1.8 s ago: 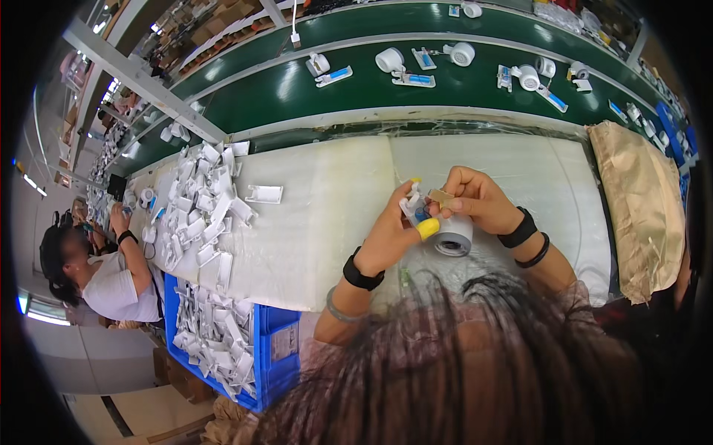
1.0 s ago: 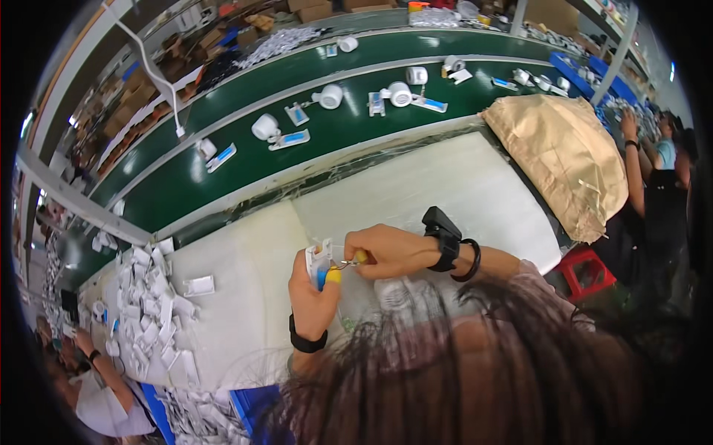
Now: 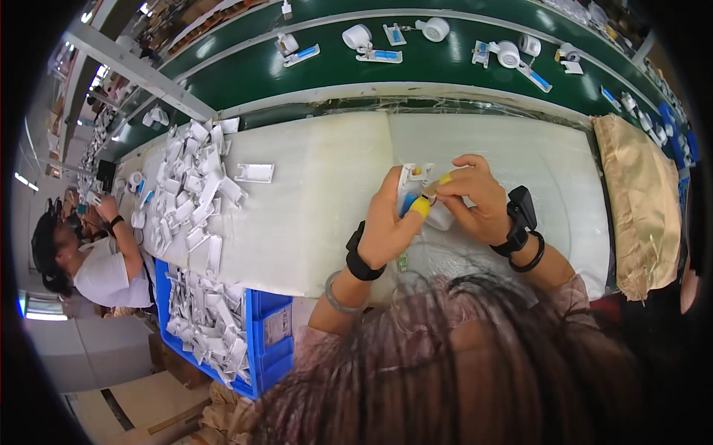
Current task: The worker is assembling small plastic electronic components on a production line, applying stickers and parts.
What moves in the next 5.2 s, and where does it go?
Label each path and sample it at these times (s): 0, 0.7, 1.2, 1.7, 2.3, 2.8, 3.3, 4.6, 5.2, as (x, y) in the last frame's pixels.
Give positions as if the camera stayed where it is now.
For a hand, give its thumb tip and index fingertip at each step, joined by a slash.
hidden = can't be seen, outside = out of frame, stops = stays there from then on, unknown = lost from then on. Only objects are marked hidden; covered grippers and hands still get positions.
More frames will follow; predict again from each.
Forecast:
white mini fan assembly with blue battery: (423, 196) (431, 197) (432, 195) (432, 195) (435, 196) (438, 195) (437, 194) hidden (309, 53)
left hand: (416, 204)/(418, 173) (423, 212)/(427, 177) (433, 204)/(431, 173) (430, 200)/(432, 175) (431, 196)/(435, 184) (434, 199)/(440, 186) (436, 197)/(440, 185) (68, 213)/(63, 155) unknown
right hand: (442, 199)/(441, 192) (441, 202)/(440, 196) (442, 201)/(442, 194) (441, 201)/(441, 195) (442, 199)/(439, 190) (444, 201)/(441, 194) (444, 199)/(442, 193) (499, 36)/(497, 33) (507, 31)/(505, 22)

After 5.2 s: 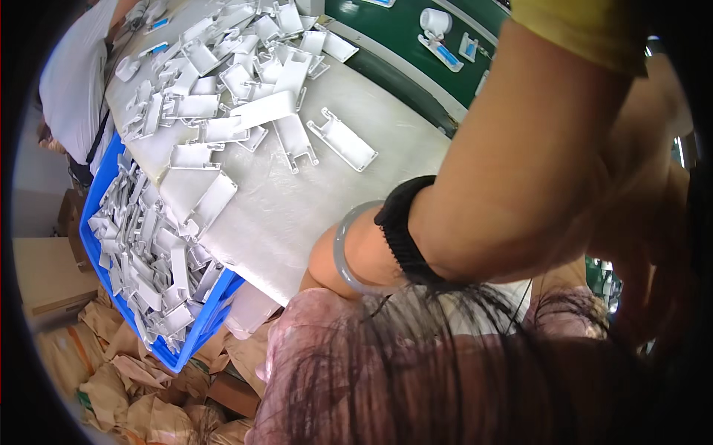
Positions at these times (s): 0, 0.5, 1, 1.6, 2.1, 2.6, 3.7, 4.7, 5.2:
white mini fan assembly with blue battery: hidden (553, 86) (539, 304) (490, 319) (490, 319) (490, 319) hidden hidden hidden
white mini fan assembly with blue battery: (612, 280) (612, 280) (612, 280) (532, 118) (522, 233) (485, 299) stops
white mini fan assembly with blue battery: (625, 343) (625, 343) (625, 343) (583, 155) (570, 260) (526, 263) stops
white mini fan assembly with blue battery: (608, 190) (608, 190) (608, 190) (608, 190) (608, 190) (608, 190) (584, 212) (563, 194) (545, 222)
right hand: (609, 189)/(612, 180) (557, 95)/(571, 90) (536, 289)/(545, 259) (530, 163)/(545, 156) (531, 299)/(539, 279) (577, 203)/(582, 196) (562, 197)/(555, 192) (531, 207)/(535, 200) (554, 208)/(559, 206)

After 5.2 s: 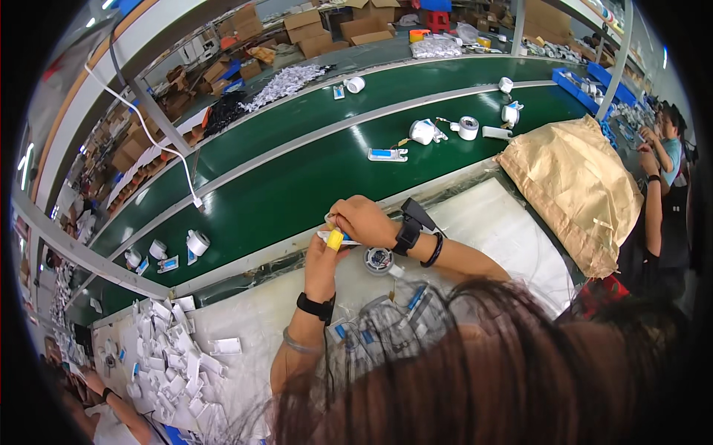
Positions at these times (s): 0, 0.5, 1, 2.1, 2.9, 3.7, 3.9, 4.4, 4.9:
white mini fan assembly with blue battery: (339, 236) (325, 249) (318, 247) (306, 242) (309, 241) (310, 240) (308, 242) (265, 242) (235, 244)
white mini fan assembly with blue battery: (418, 133) (418, 133) (418, 133) (418, 133) (418, 133) (418, 133) (418, 133) (358, 152) (359, 205)
left hand: (333, 234)/(330, 223) (302, 228)/(319, 223) (309, 230)/(320, 222) (330, 242)/(327, 221) (332, 242)/(332, 220) (336, 236)/(333, 219) (327, 232)/(333, 225) (266, 221)/(278, 218) (328, 234)/(305, 207)
right hand: (336, 219)/(336, 213) (334, 230)/(334, 220) (338, 222)/(336, 216) (345, 228)/(339, 226) (345, 230)/(340, 227) (345, 229)/(339, 225) (345, 231)/(338, 227) (337, 175)/(329, 164) (326, 201)/(333, 203)

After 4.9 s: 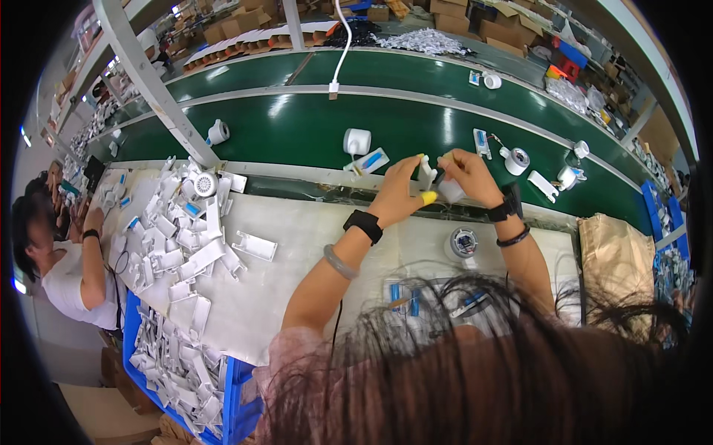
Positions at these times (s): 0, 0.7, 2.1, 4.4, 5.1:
white mini fan assembly with blue battery: (444, 185) (452, 197) (460, 191) (349, 116) (349, 116)
white mini fan assembly with blue battery: (514, 160) (514, 160) (514, 160) (433, 160) (501, 184)
left hand: (425, 194)/(417, 158) (440, 213)/(441, 186) (434, 200)/(445, 174) (395, 173)/(392, 158) (430, 198)/(441, 208)
right hand: (442, 164)/(445, 170) (449, 216)/(451, 207) (455, 196)/(457, 189) (432, 159)/(434, 147) (488, 158)/(474, 156)

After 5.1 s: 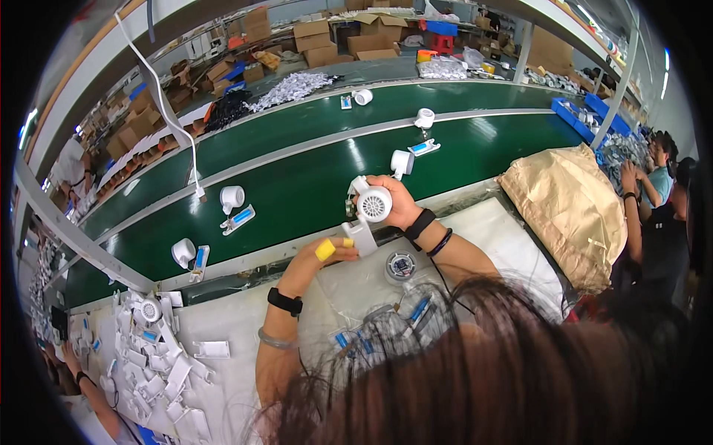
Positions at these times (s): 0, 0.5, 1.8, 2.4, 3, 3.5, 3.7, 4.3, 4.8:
white mini fan assembly with blue battery: (371, 206) (360, 230) (310, 239) (326, 243) (330, 233) stops
left hand: (331, 243)/(348, 245) (334, 243)/(319, 220) (307, 241)/(299, 232) (316, 232)/(324, 228) (332, 243)/(334, 223) (333, 244)/(335, 226) (336, 243)/(336, 227) (340, 239)/(334, 219) (328, 236)/(327, 224)
right hand: (370, 178)/(357, 183) (357, 200)/(332, 207) (339, 246)/(343, 243) (345, 226)/(344, 223) (348, 232)/(344, 225) (348, 232)/(345, 225) (348, 233)/(346, 226) (350, 234)/(346, 226) (341, 239)/(337, 231)

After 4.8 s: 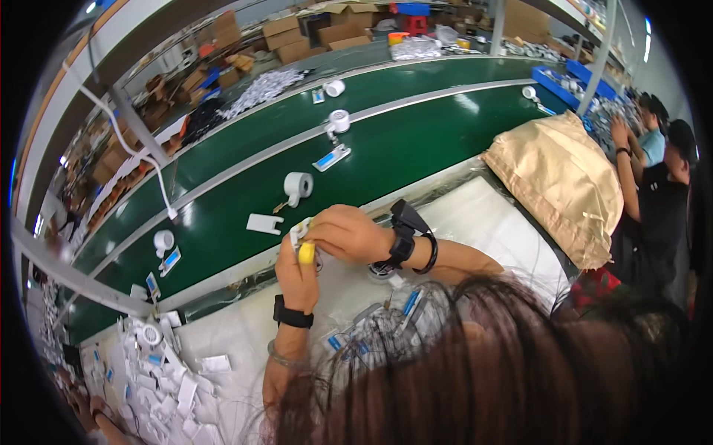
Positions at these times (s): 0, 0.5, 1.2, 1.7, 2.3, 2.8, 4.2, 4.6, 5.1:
white mini fan assembly with blue battery: (302, 240) (304, 240) (301, 242) (295, 216) (248, 225) stops
white mini fan assembly with blue battery: (292, 194) (292, 194) (292, 194) (292, 194) (246, 212) (316, 267) (269, 256) (272, 255) (275, 254)
left hand: (307, 240)/(306, 227) (308, 240)/(303, 225) (303, 243)/(307, 233) (315, 248)/(301, 222) (283, 233)/(268, 214) (314, 235)/(294, 211) (310, 245)/(308, 226) (312, 246)/(307, 222) (317, 248)/(308, 223)
right hand: (319, 242)/(312, 236) (320, 242)/(313, 237) (318, 246)/(313, 240) (351, 170)/(346, 158) (256, 228)/(253, 225) (312, 237)/(308, 243) (324, 232)/(317, 230) stops

